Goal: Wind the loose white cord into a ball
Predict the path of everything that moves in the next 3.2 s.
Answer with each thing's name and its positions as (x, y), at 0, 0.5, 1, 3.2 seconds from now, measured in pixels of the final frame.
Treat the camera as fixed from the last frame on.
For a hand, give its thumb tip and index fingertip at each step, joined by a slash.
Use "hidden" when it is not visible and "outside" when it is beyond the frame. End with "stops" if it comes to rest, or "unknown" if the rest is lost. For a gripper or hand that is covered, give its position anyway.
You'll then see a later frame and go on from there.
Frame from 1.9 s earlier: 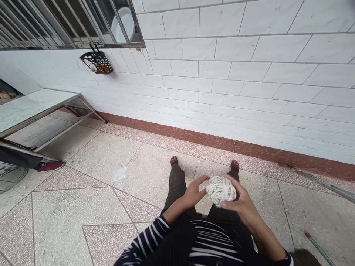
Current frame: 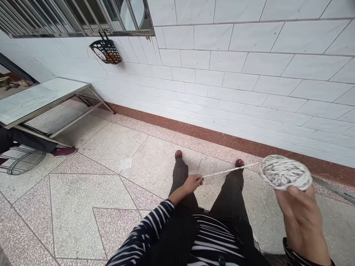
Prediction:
ball of white cord: (285, 174) (267, 179) (248, 185) hidden
left hand: (201, 180)/(203, 185) (209, 117)/(211, 118) (211, 177)/(216, 170) (216, 174)/(220, 170)

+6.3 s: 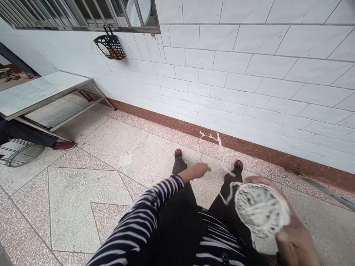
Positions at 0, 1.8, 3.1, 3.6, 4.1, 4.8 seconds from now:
ball of white cord: (261, 209) (220, 199) (291, 164) (283, 181) (273, 201) (278, 204)
left hand: (208, 173)/(213, 174) (215, 181)/(215, 186) (206, 173)/(205, 179) (210, 113)/(212, 117) (198, 155)/(202, 156) (227, 156)/(232, 163)
right hand: (277, 237)/(251, 186) (222, 214)/(218, 181) (293, 170)/(294, 150) unknown

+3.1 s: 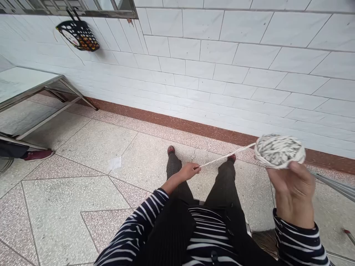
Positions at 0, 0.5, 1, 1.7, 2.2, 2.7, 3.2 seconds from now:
ball of white cord: (280, 151) (273, 168) (265, 189) (270, 191) (273, 192) (249, 169) (212, 165)
left hand: (200, 168)/(199, 173) (200, 107)/(202, 111) (190, 150)/(195, 151) (219, 149)/(224, 155) (204, 111)/(209, 109) (190, 142)/(193, 138) (213, 165)/(215, 160)

